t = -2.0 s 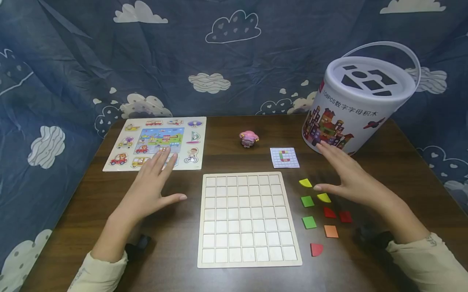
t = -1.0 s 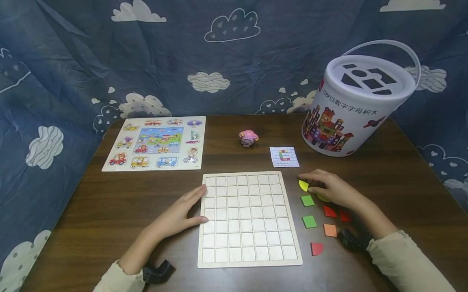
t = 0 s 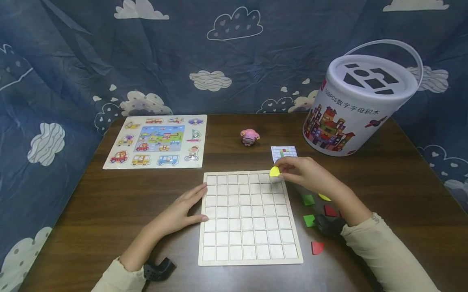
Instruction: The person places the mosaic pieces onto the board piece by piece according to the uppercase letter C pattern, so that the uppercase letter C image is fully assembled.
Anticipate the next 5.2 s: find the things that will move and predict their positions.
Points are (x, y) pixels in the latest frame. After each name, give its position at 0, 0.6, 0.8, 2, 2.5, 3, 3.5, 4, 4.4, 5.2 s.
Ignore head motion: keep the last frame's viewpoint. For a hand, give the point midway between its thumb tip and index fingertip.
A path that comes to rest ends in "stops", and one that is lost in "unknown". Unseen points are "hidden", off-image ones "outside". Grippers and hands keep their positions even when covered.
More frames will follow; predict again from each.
yellow quarter-circle tile: (274, 172) (237, 184) (235, 187) stops
red square tile: (346, 215) (346, 215) (346, 215) hidden hidden (347, 215) (342, 206) (294, 181) (251, 176) (244, 189)
right hand: (283, 172) (246, 184) (243, 187) (266, 178) (321, 193) (347, 211) (343, 205) (298, 182) (256, 177) (250, 187)

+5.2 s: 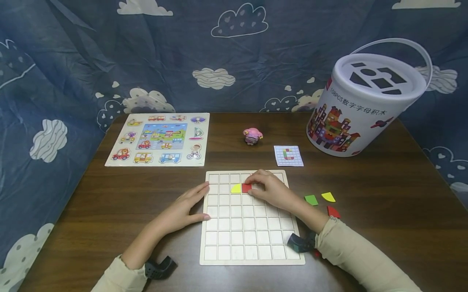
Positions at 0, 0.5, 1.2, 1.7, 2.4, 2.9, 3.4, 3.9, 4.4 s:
yellow quarter-circle tile: (328, 196) (328, 196) (328, 196) (328, 195) (306, 182) (264, 182) (260, 186) (257, 188) (257, 188)
right hand: (253, 187) (262, 179) (322, 186) (332, 194) (308, 179) (269, 182) (264, 185) (262, 187) (266, 186)

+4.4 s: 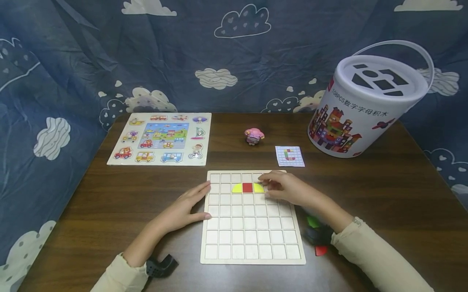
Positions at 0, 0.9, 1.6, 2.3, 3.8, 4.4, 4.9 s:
green square tile: hidden (312, 201) (301, 195) (242, 192) (237, 198) stops
right hand: (267, 186) (317, 201) (307, 195) (251, 192) (270, 192) (308, 214) (309, 217)

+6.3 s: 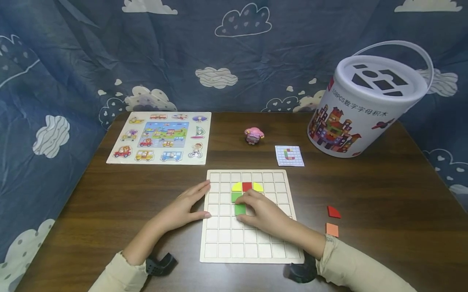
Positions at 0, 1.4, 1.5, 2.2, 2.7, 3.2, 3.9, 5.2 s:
red quarter-circle tile: (333, 212) (333, 212) (333, 212) (330, 207) (283, 208) (247, 219) (238, 220) (237, 221)
right hand: (243, 211) (314, 201) (321, 203) (329, 206) (288, 210) (253, 219) (240, 220) (312, 210)

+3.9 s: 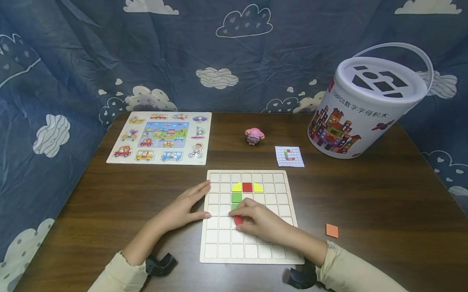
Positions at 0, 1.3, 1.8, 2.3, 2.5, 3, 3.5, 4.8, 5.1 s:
orange square tile: (332, 230) hidden (332, 231) (325, 219) (311, 212) (265, 219) (252, 221) stops
right hand: (240, 220) (312, 211) (328, 225) (325, 218) (312, 212) (266, 218) (255, 222) (312, 230) (317, 245)

